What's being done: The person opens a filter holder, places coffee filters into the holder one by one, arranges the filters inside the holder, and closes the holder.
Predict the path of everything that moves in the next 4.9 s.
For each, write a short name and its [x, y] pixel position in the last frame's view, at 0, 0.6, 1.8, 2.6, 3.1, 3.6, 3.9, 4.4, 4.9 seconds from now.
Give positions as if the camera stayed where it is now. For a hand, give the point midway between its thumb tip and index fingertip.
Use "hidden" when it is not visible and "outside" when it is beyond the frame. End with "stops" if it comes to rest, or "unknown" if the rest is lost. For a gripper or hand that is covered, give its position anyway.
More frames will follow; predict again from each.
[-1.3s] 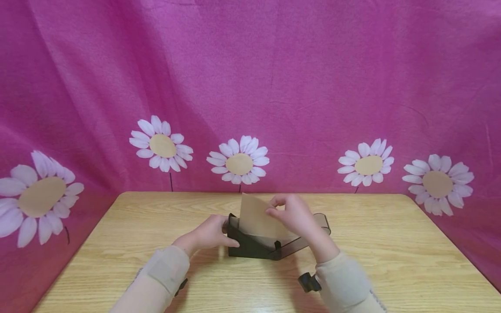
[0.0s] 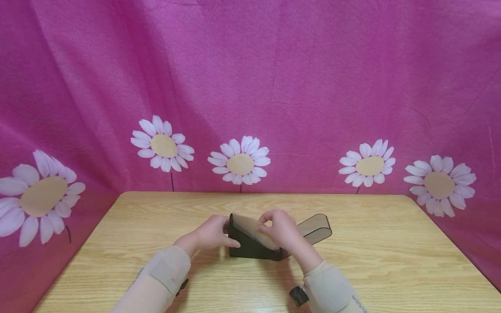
dark translucent filter holder with hinged lid: [254, 244] [254, 244] [255, 242] [257, 242] [258, 241] [257, 240] [257, 240] [259, 240] [264, 239]
left hand: [245, 235] [245, 235] [246, 235] [248, 234] [248, 233] [242, 229] [242, 228] [247, 228] [255, 230]
right hand: [260, 224] [262, 230] [309, 224] [292, 219] [281, 224] [279, 225] [279, 225] [274, 226] [272, 231]

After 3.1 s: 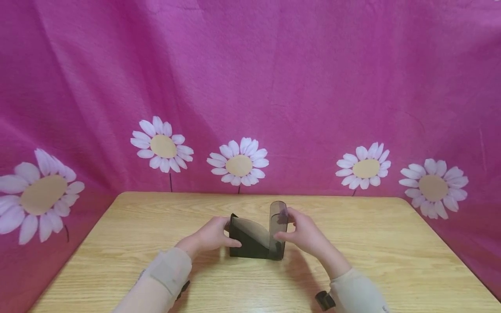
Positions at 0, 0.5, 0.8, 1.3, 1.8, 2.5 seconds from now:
right hand: [279, 224] [277, 226] [277, 226] [272, 227] [270, 232] [268, 232]

